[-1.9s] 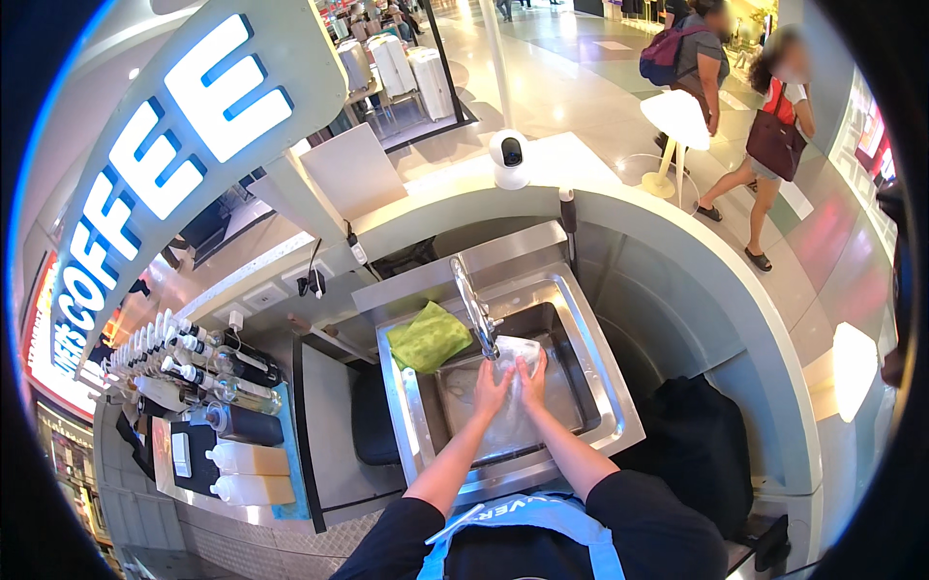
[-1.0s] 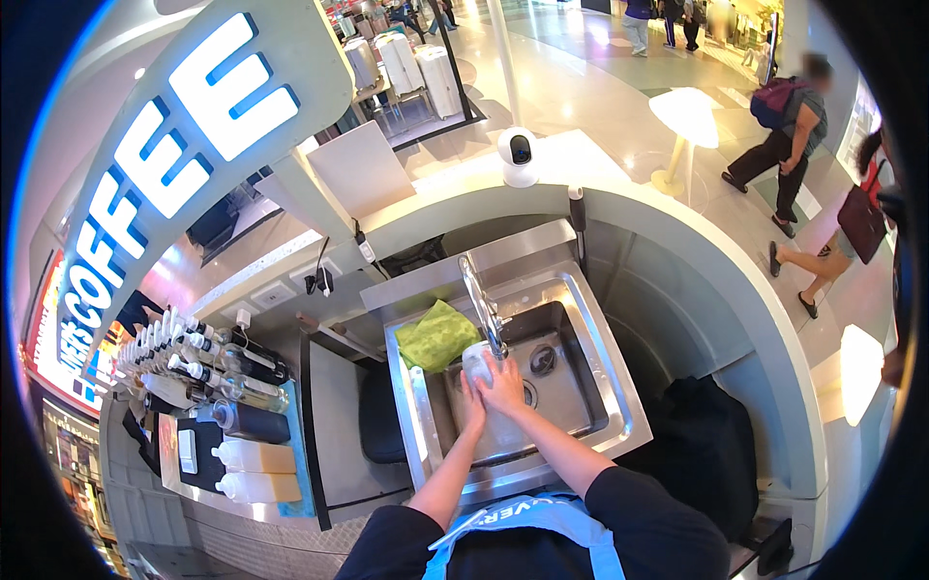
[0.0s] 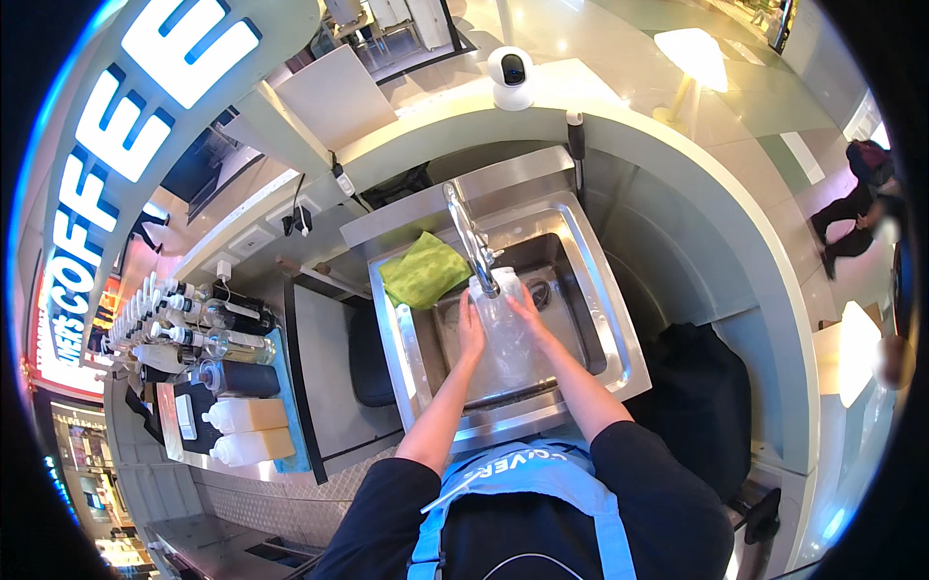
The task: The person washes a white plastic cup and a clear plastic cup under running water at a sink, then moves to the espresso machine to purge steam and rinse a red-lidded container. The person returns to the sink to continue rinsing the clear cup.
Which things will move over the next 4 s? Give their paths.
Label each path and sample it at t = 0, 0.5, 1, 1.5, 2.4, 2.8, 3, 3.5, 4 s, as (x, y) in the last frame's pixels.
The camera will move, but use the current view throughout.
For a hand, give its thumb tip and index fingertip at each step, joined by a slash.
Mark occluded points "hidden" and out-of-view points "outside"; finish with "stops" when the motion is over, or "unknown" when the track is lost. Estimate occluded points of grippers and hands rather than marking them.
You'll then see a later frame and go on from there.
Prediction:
translucent plastic bottle: (501, 316) (512, 312) (510, 304) (475, 309) (503, 305) (502, 301) (486, 308) (492, 304) (501, 309)
left hand: (482, 303)/(463, 289) (526, 304)/(495, 274) (516, 297)/(503, 293) (487, 292)/(489, 312) (519, 299)/(514, 301) (509, 303)/(501, 303) (507, 286)/(502, 292) (507, 296)/(503, 301) (508, 309)/(507, 311)
right hand: (506, 302)/(519, 282) (502, 332)/(535, 290) (492, 327)/(530, 285) (486, 313)/(490, 295) (507, 338)/(520, 282) (498, 334)/(522, 284) (492, 335)/(517, 289) (491, 337)/(515, 289) (504, 335)/(517, 289)

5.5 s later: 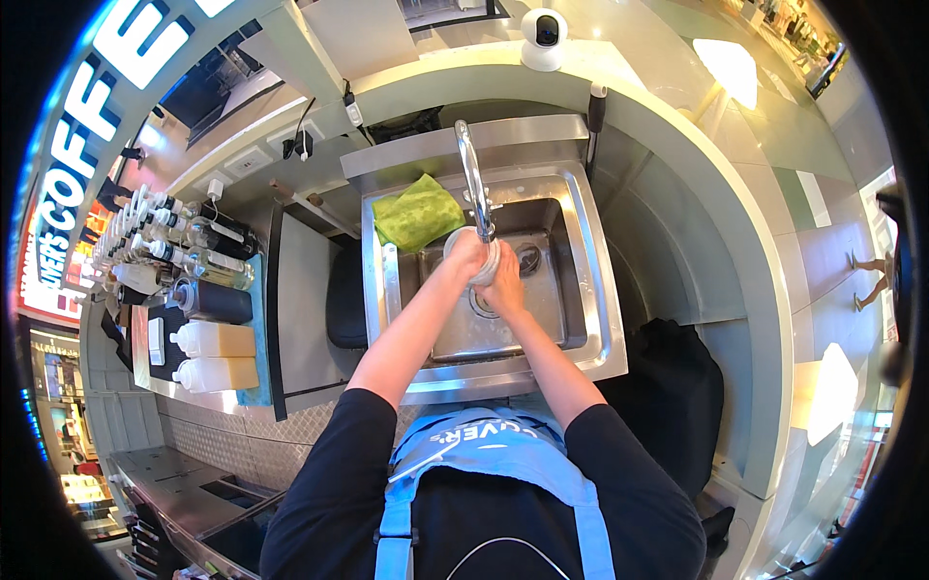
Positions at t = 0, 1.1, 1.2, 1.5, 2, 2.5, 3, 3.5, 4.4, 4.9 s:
translucent plastic bottle: (473, 257) (476, 261) (475, 262) (492, 256) (475, 250) (466, 255) (480, 259) (466, 255) stops
left hand: (497, 232)/(498, 237) (502, 252)/(497, 260) (497, 246)/(495, 251) (491, 280)/(500, 270) (500, 250)/(492, 259) (494, 237)/(494, 247) (502, 238)/(502, 244) (494, 222)/(504, 235) (487, 216)/(493, 225) (500, 224)/(500, 232)

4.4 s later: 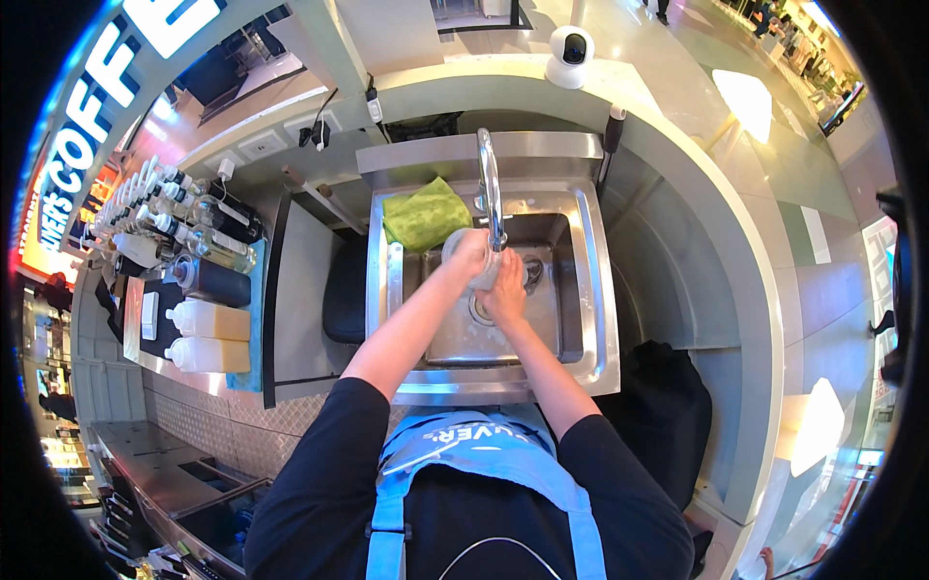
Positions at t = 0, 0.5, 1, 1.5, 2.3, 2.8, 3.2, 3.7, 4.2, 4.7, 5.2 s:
translucent plastic bottle: (472, 260) (475, 259) (481, 258) (487, 250) (490, 263) (485, 262) (475, 265) (491, 263) (502, 277) (493, 285) (493, 289)
left hand: (496, 224)/(501, 234) (508, 233)/(507, 241) (499, 288)/(500, 274) (515, 269)/(498, 266) (502, 255)/(498, 259) (486, 268)/(489, 262) (483, 237)/(489, 240) (495, 249)/(480, 252) (505, 259)/(491, 242) (508, 257)/(489, 245) (508, 260)/(501, 259)
right hand: (477, 291)/(506, 247) (479, 290)/(511, 250) (476, 300)/(508, 239) (479, 285)/(522, 247) (480, 293)/(514, 255) (466, 297)/(506, 251) (463, 289)/(497, 245) (474, 283)/(510, 240) (498, 285)/(527, 254) (485, 304)/(518, 263) (480, 310)/(513, 268)

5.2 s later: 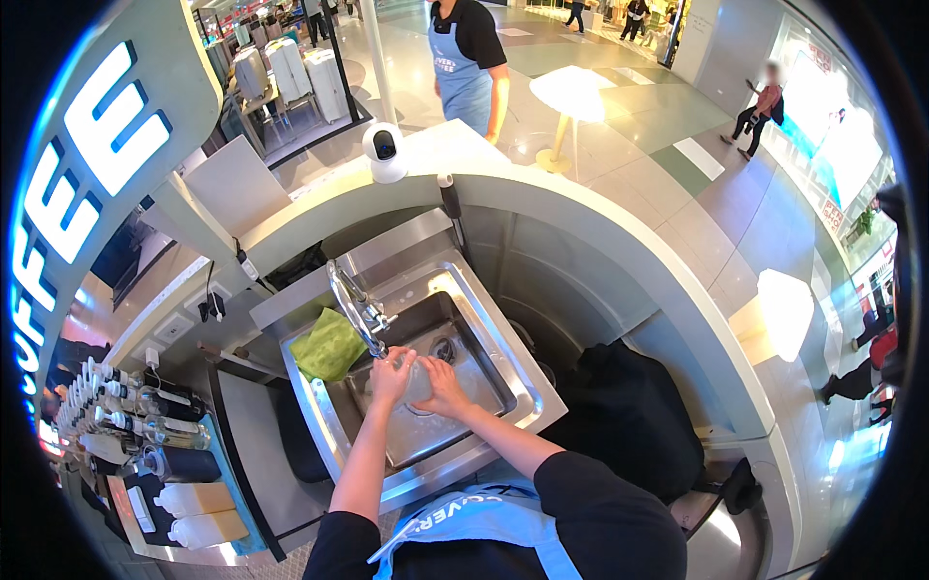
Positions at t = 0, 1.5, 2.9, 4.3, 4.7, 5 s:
translucent plastic bottle: (414, 383) (394, 397) (409, 388) (404, 380) (405, 372) (409, 372)
left hand: (412, 353)/(408, 355) (415, 408)/(391, 377) (392, 378)/(384, 377) (406, 357)/(393, 349) (382, 346)/(397, 342) (386, 353)/(399, 353)
right hand: (413, 405)/(421, 358) (382, 355)/(400, 357) (403, 378)/(426, 356) (413, 348)/(410, 349) (394, 380)/(411, 348) (398, 384)/(415, 345)

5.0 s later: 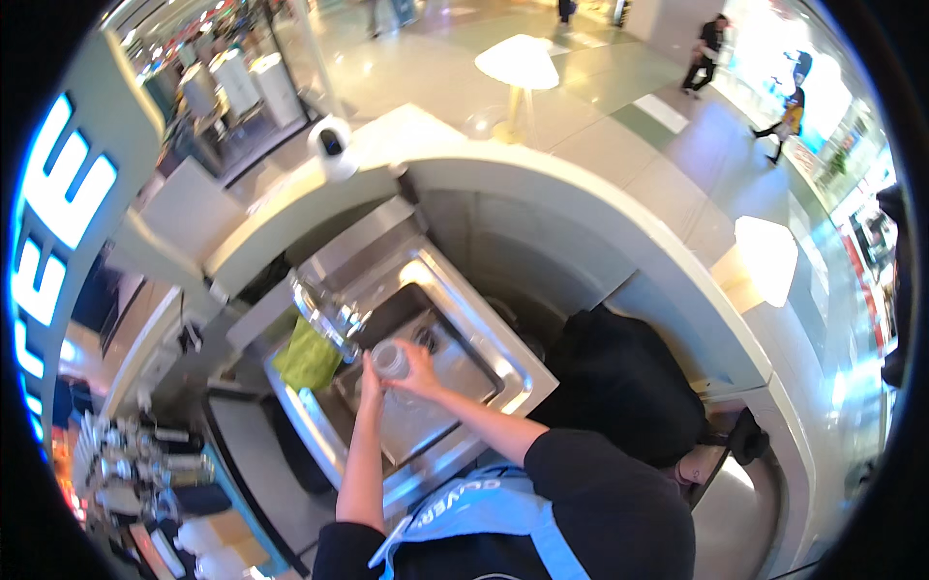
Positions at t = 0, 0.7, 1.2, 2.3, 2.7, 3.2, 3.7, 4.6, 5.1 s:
translucent plastic bottle: (393, 368) (428, 366) (404, 377) (389, 381) (398, 383) (395, 385) (400, 380) (387, 377) (386, 371)
left hand: (367, 353)/(380, 350) (401, 355)/(389, 361) (386, 365)/(382, 366) (408, 402)/(368, 362) (415, 402)/(369, 372) (415, 401)/(369, 374) (421, 394)/(379, 364) (411, 386)/(365, 363) (403, 379)/(367, 360)
right hand: (384, 382)/(394, 340) (411, 386)/(404, 349) (400, 394)/(403, 354) (394, 368)/(384, 360) (390, 365)/(392, 361) (393, 366)/(405, 362) (387, 362)/(385, 361) (388, 369)/(390, 369) (398, 374)/(395, 371)

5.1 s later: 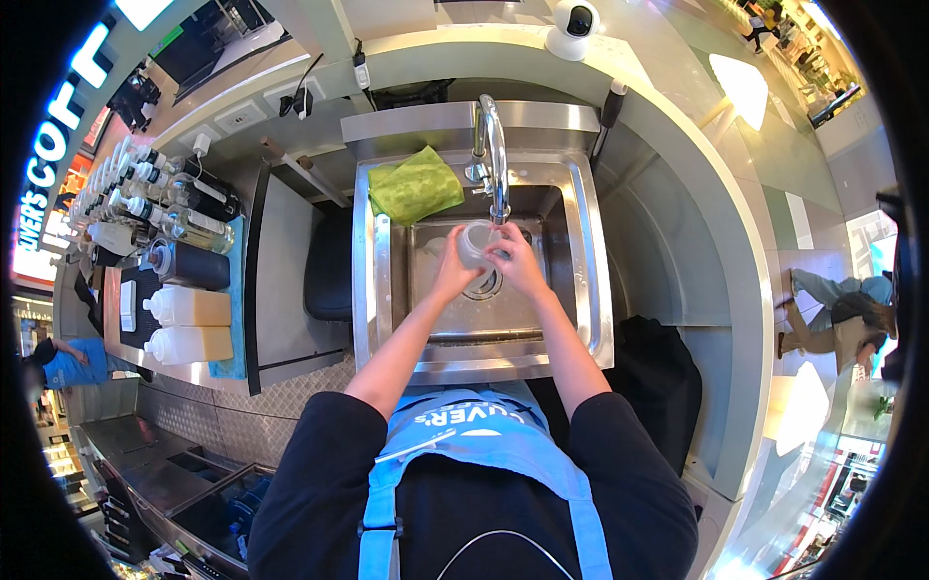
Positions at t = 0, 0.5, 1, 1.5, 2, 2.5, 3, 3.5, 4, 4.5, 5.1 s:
translucent plastic bottle: (478, 248) (478, 271) (462, 268) (452, 266) (476, 262) (461, 267) (468, 264) (455, 262) (465, 259) (471, 259) (454, 275)
left hand: (487, 266)/(464, 227) (467, 246)/(460, 244) (479, 288)/(456, 241) (472, 286)/(443, 240) (485, 298)/(457, 239) (480, 293)/(445, 248) (476, 294)/(450, 249) (470, 289)/(442, 248) (471, 289)/(444, 244) (473, 286)/(448, 238) (465, 286)/(434, 238)
right hand: (489, 259)/(488, 253) (505, 264)/(508, 259) (500, 245)/(498, 237) (471, 227)/(473, 224) (491, 232)/(478, 227) (477, 234)/(479, 235) (492, 237)/(488, 232) (481, 235)/(485, 237) (488, 227)/(478, 222) (482, 226)/(473, 220) (477, 234)/(480, 234)

